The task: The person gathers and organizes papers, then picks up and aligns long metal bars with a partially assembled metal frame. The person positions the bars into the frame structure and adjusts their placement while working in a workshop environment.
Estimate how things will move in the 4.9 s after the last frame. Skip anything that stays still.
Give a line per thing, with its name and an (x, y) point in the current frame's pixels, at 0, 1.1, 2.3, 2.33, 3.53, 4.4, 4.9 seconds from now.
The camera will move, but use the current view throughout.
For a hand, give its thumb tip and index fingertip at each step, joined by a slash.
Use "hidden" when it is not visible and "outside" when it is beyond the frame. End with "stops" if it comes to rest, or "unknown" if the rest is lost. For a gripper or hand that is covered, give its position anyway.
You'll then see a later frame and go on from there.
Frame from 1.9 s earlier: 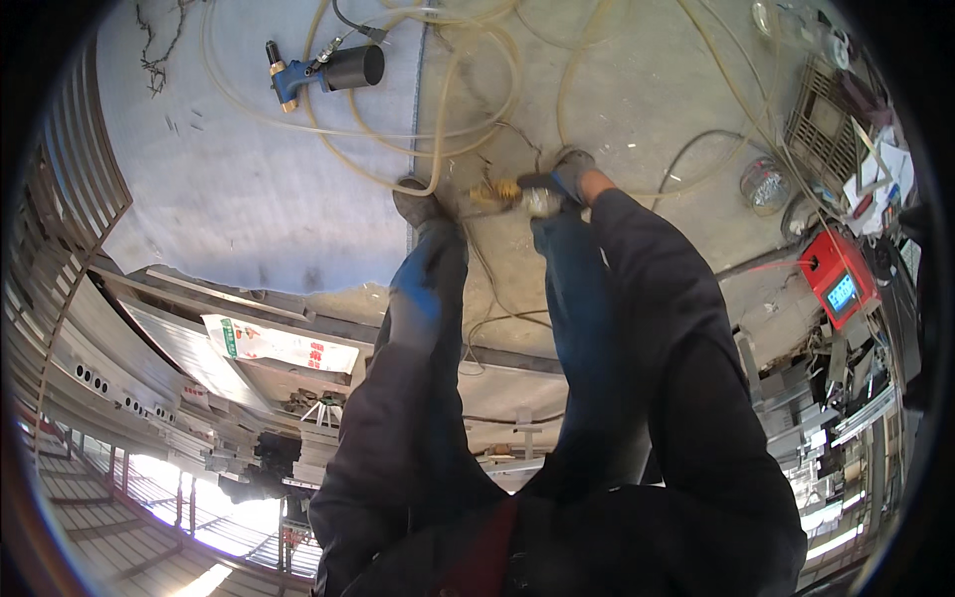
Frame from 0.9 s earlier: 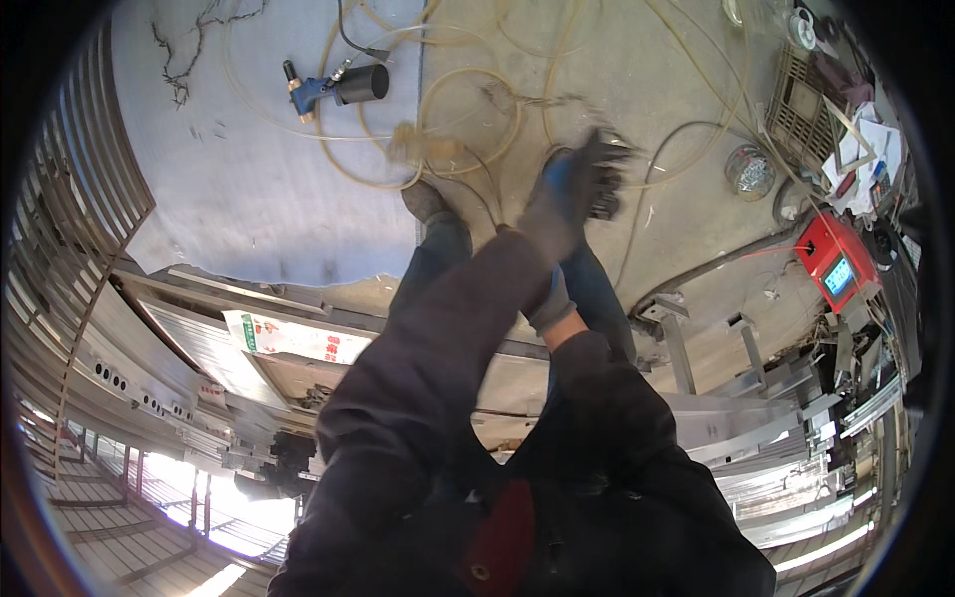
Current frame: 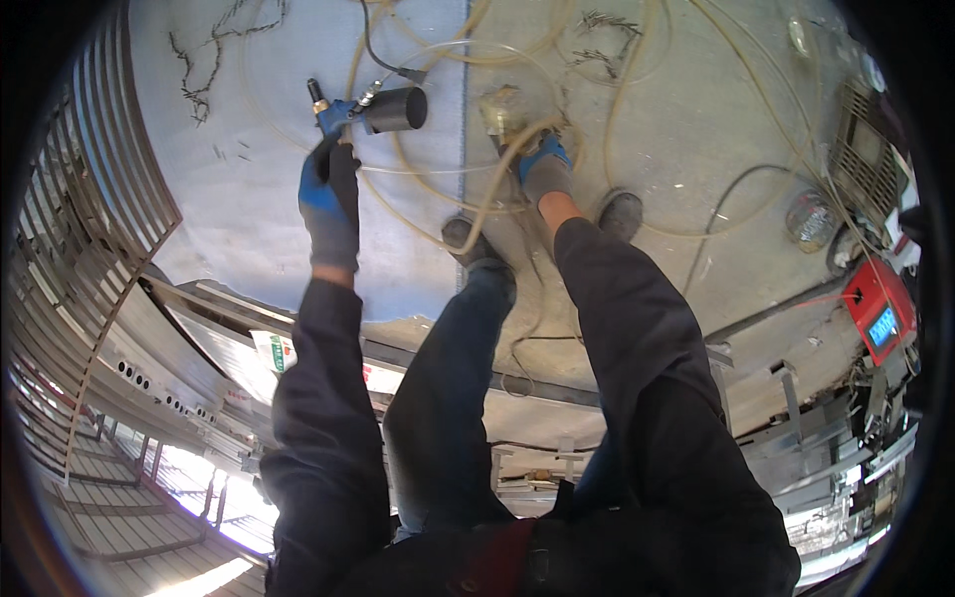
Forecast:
yellow tape-wrapped power socket with cable: (500, 113) (604, 341) (547, 356) (548, 355) outside (108, 570) (62, 476)
black power cord with plug: (389, 67) (336, 355) (326, 323) (327, 324) outside hidden hidden
left hand: (342, 146)/(337, 137) (479, 424)/(484, 384) (489, 407)/(499, 376) (489, 407)/(498, 377) outside unknown
right hand: (511, 149)/(546, 139) (677, 329)/(581, 293) (589, 336)/(527, 339) (587, 334)/(524, 340) outside outside (695, 539)/(667, 531)

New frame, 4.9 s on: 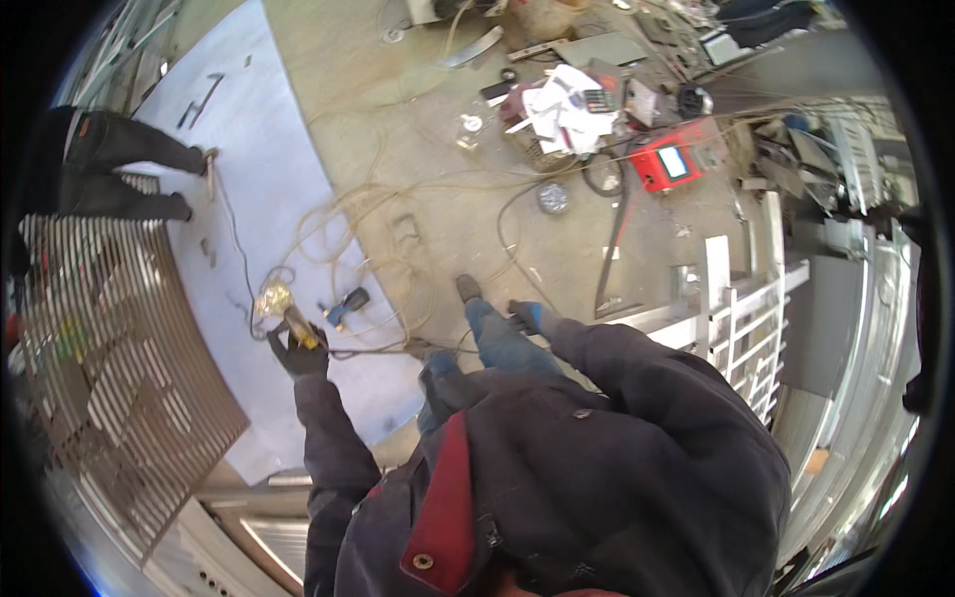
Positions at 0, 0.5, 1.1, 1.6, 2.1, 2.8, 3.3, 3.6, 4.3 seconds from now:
yellow tape-wrapped power socket with cable: (285, 312) (197, 278) (86, 183) (126, 269) (197, 292) (286, 266) (304, 243) (304, 234) (318, 243)
black power cord with plug: (251, 316) hidden hidden (175, 233) (232, 249) (276, 242) (297, 224) (301, 220) (289, 239)
left hand: (276, 331)/(297, 318) (188, 298)/(211, 279) (127, 228)/(146, 218) (129, 278)/(144, 260) (199, 304)/(215, 292) (272, 266)/(292, 269) (298, 238)/(309, 247) (312, 248)/(308, 243) (393, 317)/(388, 311)
right hand: (507, 300)/(507, 315) (470, 339)/(458, 327) (410, 370)/(411, 364) (342, 319)/(348, 326) (406, 329)/(409, 330) (441, 331)/(447, 332) (430, 307)/(432, 306) (415, 282)/(416, 280) (440, 340)/(447, 337)

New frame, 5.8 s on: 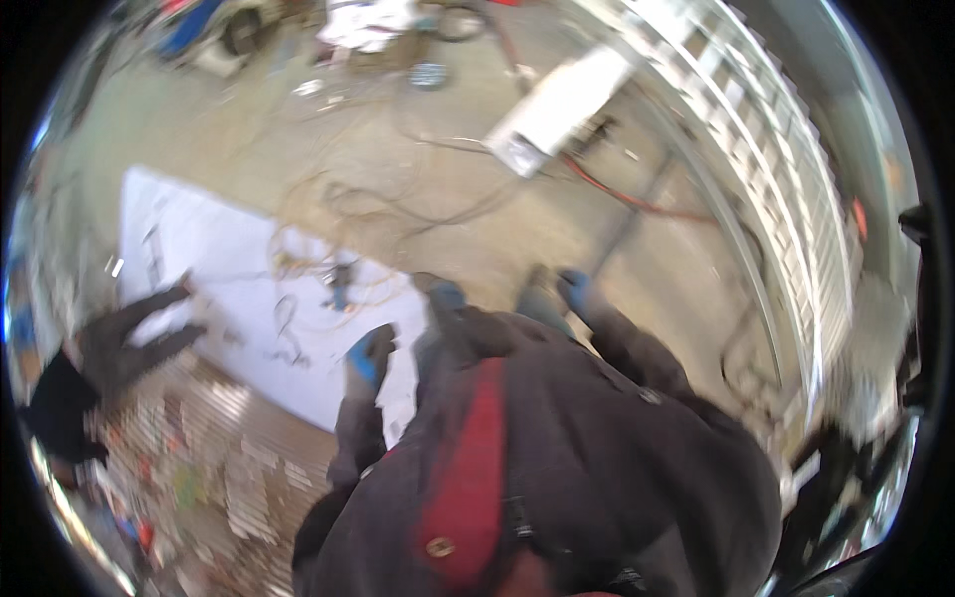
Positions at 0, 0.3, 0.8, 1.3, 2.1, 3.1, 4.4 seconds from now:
long metal bar with square holes: (768, 164) (768, 164) (768, 164) (768, 164) (768, 164) (768, 164) (802, 343)
left hand: (387, 335)/(391, 329) (535, 298)/(527, 292) (604, 286)/(593, 279) (644, 240)/(639, 228) (764, 246)/(762, 238) (803, 351)/(801, 344) (799, 312)/(798, 297)
right hand: (559, 283)/(557, 285) (639, 315)/(642, 325) (654, 296)/(649, 301) (668, 325)/(662, 327) (702, 350)/(689, 352) (728, 395)/(720, 392) (805, 379)/(796, 376)

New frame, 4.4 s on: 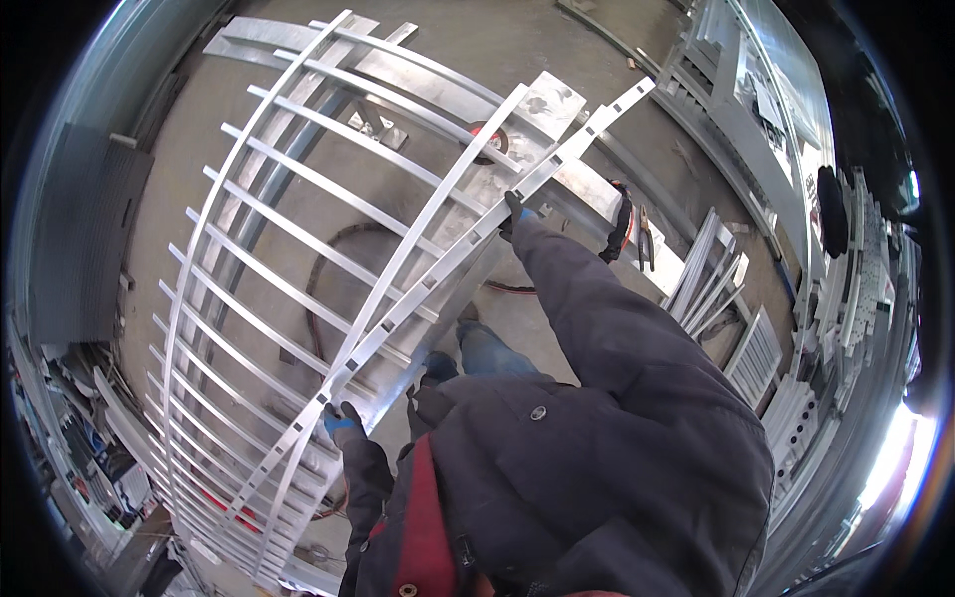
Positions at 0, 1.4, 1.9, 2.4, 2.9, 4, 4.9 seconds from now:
long metal bar with square holes: (403, 309) (363, 482) (351, 496) (355, 485) (383, 448) (368, 455) (356, 483)
left hand: (345, 402)/(326, 403) (355, 474)/(360, 472) (344, 482)/(351, 479) (342, 481)/(349, 476) (337, 488)/(343, 478) (343, 479)/(349, 472) (345, 471)/(349, 462)
right hand: (504, 192)/(501, 205) (512, 223)/(505, 230) (488, 267)/(485, 274) (465, 283)/(464, 290) (461, 292)/(458, 300) (456, 300)/(470, 284) (340, 383)/(326, 365)

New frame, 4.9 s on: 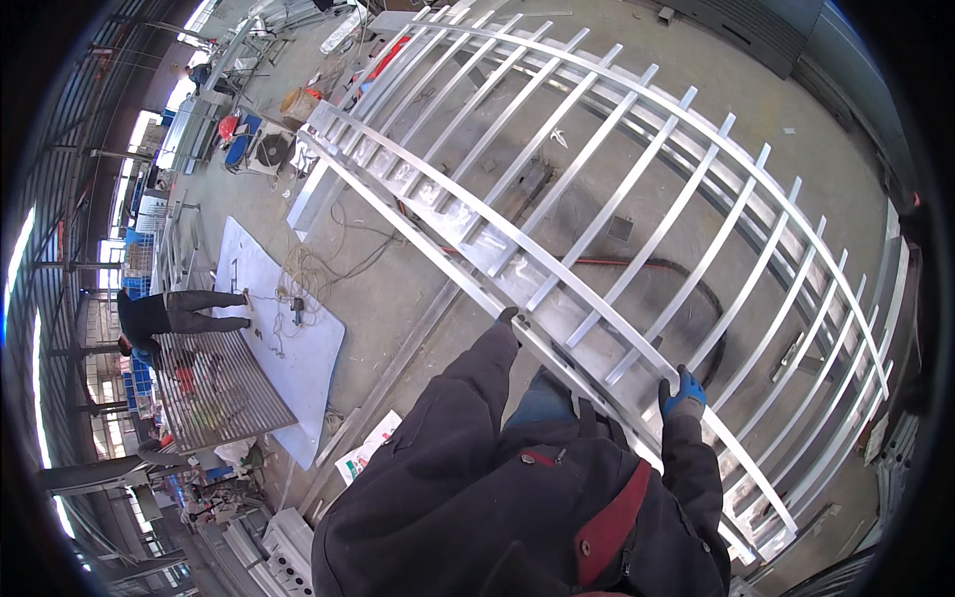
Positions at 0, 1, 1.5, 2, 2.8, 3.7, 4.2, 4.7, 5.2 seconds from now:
long metal bar with square holes: (480, 294) (472, 288) (471, 285) (471, 282) (472, 282) (562, 375) (599, 412) (602, 411) (570, 396)
metal railing frame: (585, 191) (570, 183) (569, 181) (571, 178) (569, 190) (684, 267) stops
left hand: (515, 303)/(522, 306) (514, 296)/(522, 300) (513, 296)/(522, 300) (512, 296)/(520, 299) (505, 292)/(513, 295) (508, 305)/(508, 294) (468, 267)/(482, 275) stops
right hand: (666, 382)/(683, 367) (619, 339)/(633, 319) (615, 333)/(628, 321) (614, 335)/(629, 323) (614, 335)/(628, 318) (677, 493)/(671, 495) (691, 498)/(685, 481) (687, 483)/(681, 491) (683, 445)/(704, 452)

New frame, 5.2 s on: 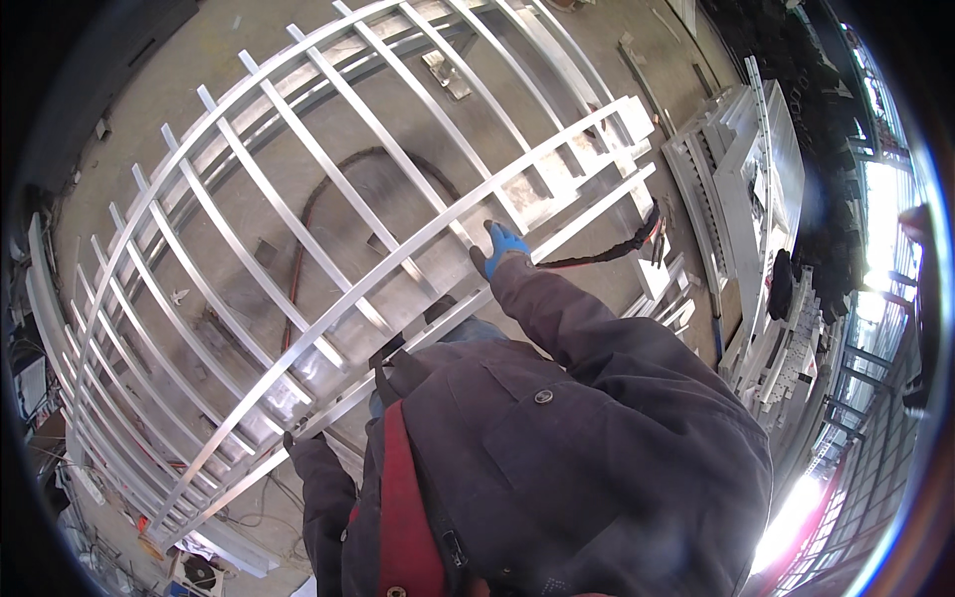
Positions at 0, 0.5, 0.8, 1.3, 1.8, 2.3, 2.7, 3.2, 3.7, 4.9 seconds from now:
long metal bar with square holes: (418, 342) (405, 354) (410, 347) (414, 343) (426, 338) (432, 340) hidden hidden hidden (371, 401)
metal railing frame: (306, 197) (306, 197) (294, 195) (307, 178) (303, 175) (304, 178) (305, 181) (295, 197) (294, 198) (236, 269)
right hand: (474, 249)/(490, 222) (438, 269)/(442, 238) (417, 270)/(416, 238) (405, 262)/(395, 250) (410, 262)/(403, 244) (409, 252)/(409, 240) (417, 254)/(412, 243) (419, 254)/(414, 247) (421, 258)/(415, 252) (413, 237)/(403, 208)

